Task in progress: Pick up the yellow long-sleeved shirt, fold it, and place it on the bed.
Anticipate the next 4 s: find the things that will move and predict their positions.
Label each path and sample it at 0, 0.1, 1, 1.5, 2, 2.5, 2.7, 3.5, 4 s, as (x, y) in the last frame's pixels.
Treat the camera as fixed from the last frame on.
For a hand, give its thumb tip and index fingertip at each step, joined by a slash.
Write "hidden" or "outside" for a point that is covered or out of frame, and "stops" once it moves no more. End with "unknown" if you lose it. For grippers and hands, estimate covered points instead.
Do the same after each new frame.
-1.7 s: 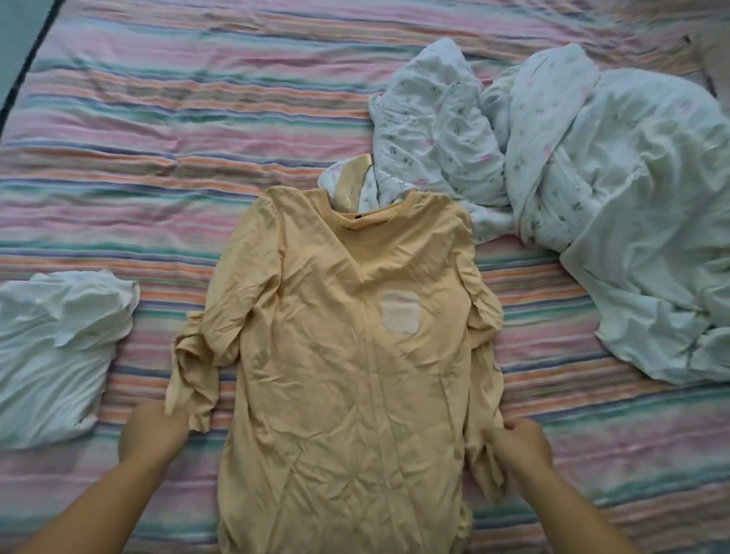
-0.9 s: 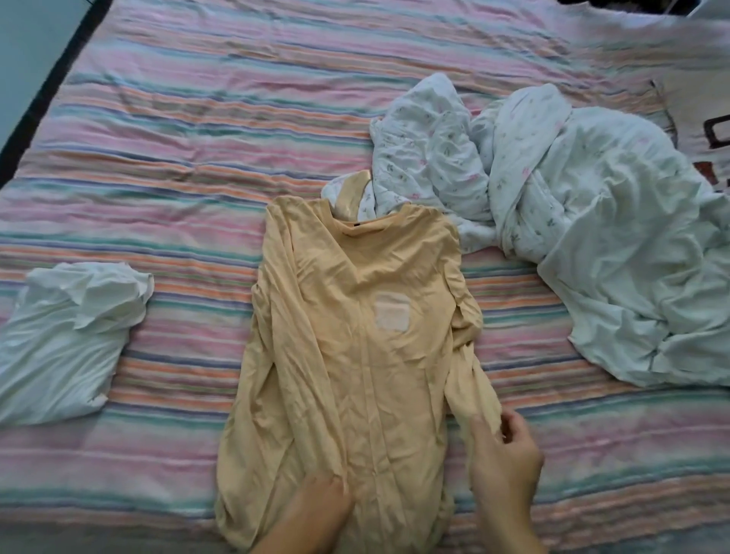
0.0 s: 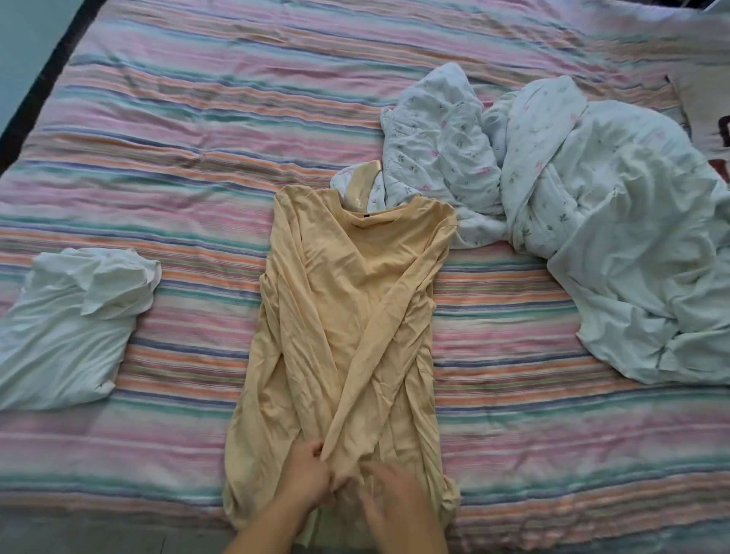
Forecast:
yellow long-sleeved shirt: (346, 360) (346, 358) (346, 359) (345, 359) (346, 362) (345, 367) (348, 332) (354, 260) (354, 265)
left hand: (332, 476)/(349, 459) (329, 482)/(336, 464) (256, 514)/(239, 525) (267, 473)/(232, 426) (276, 541)/(265, 518) (221, 498)/(230, 499) (225, 410)/(237, 413) (255, 161)/(277, 163) (289, 293)/(265, 292)
right hand: (358, 498)/(356, 466) (392, 475)/(393, 444) (425, 521)/(429, 514) (411, 502)/(427, 441) (421, 515)/(431, 526) (452, 485)/(451, 484) (468, 422)/(464, 411) (473, 202)/(461, 198) (417, 304)/(434, 311)

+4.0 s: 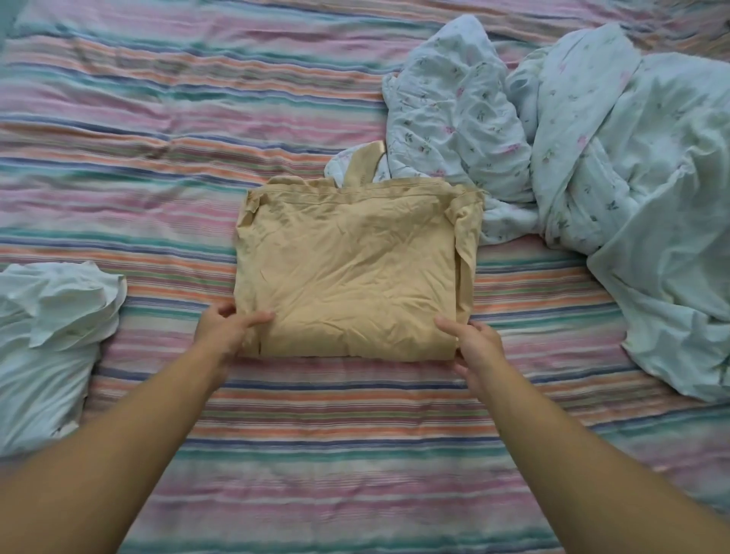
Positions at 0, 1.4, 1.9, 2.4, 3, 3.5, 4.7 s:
yellow long-sleeved shirt: (356, 272) hidden (352, 379) (360, 358) (415, 357) (403, 364) (73, 328)

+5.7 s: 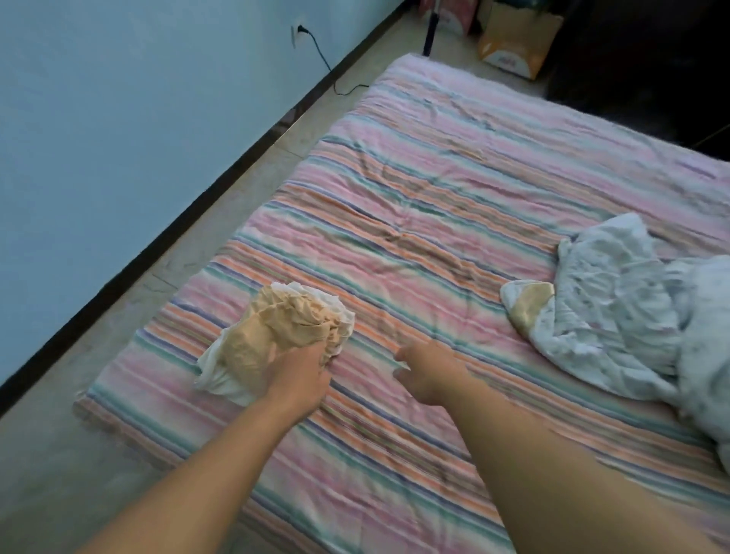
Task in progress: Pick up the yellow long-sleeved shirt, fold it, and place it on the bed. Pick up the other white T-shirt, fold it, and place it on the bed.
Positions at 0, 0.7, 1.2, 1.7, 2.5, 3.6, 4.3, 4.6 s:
left hand: (326, 364)/(327, 350) outside outside outside/(726, 540) outside unknown
right hand: (394, 365)/(394, 351) outside outside outside outside unknown

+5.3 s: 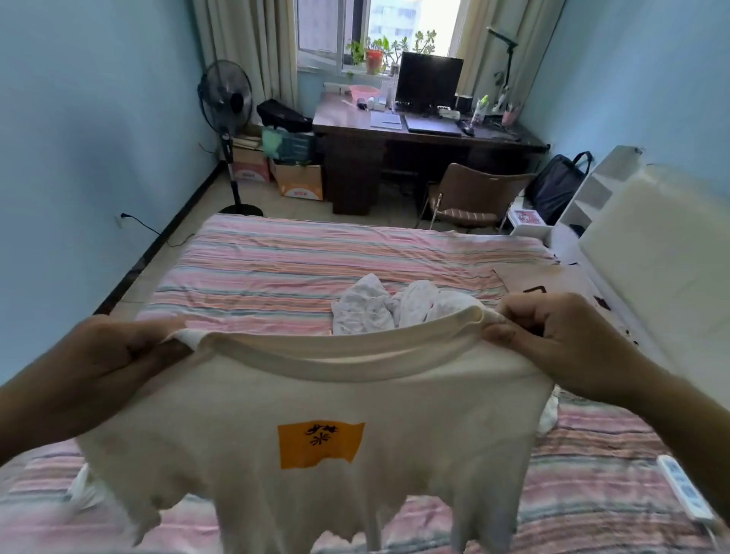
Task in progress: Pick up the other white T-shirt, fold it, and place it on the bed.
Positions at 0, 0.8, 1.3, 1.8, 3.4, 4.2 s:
white T-shirt with orange print: (325, 451) (341, 442) (335, 419) (333, 440) (334, 469) (332, 412)
left hand: (184, 351)/(200, 342) (276, 358)/(277, 365) (288, 333)/(290, 343) (274, 401)/(268, 401) outside (273, 374)/(275, 372)
right hand: (488, 325)/(501, 346) (409, 357)/(420, 363) (386, 335)/(388, 346) (387, 391)/(391, 401) (400, 533)/(404, 542) (391, 375)/(390, 375)

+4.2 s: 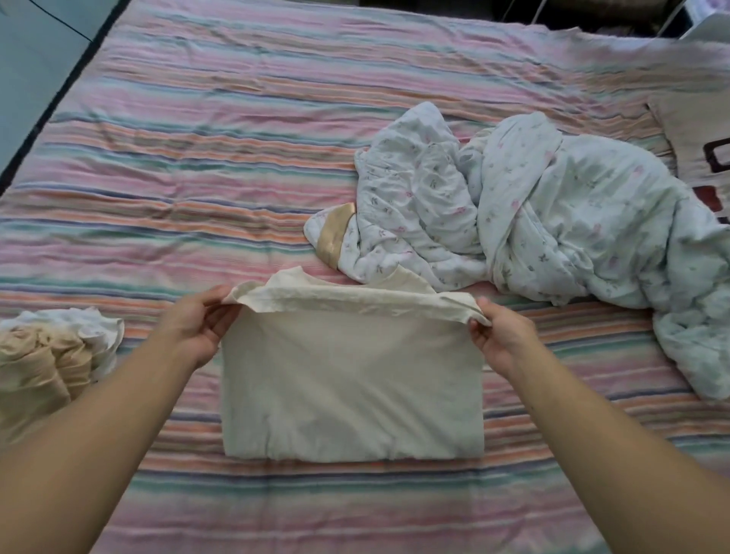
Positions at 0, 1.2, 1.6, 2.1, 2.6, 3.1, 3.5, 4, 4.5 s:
white T-shirt with orange print: (354, 371) (351, 375) (349, 388) (345, 406) (340, 429) (345, 419) (346, 421) (410, 421) (432, 416)
left hand: (230, 291)/(233, 289) (259, 441)/(251, 435) unknown
right hand: (473, 298)/(473, 301) (460, 439)/(462, 440) unknown

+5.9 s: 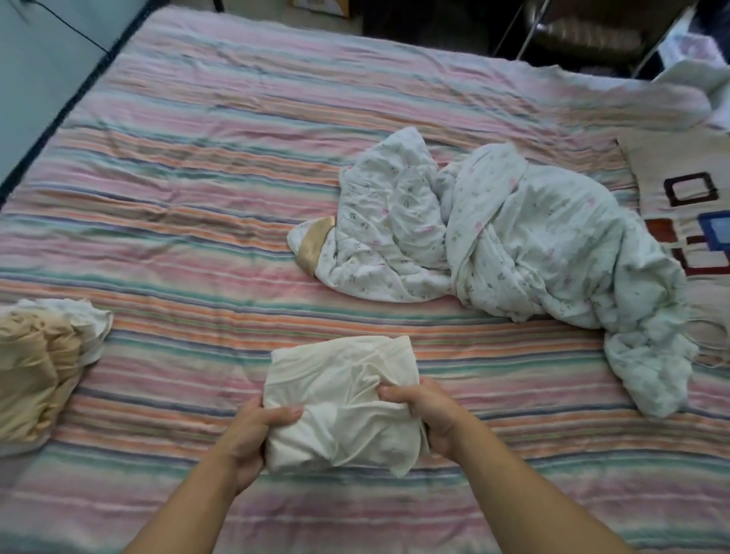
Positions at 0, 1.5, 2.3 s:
white T-shirt with orange print: (342, 403) outside outside
left hand: (310, 422)/(310, 395) outside outside
right hand: (374, 398)/(375, 388) outside outside

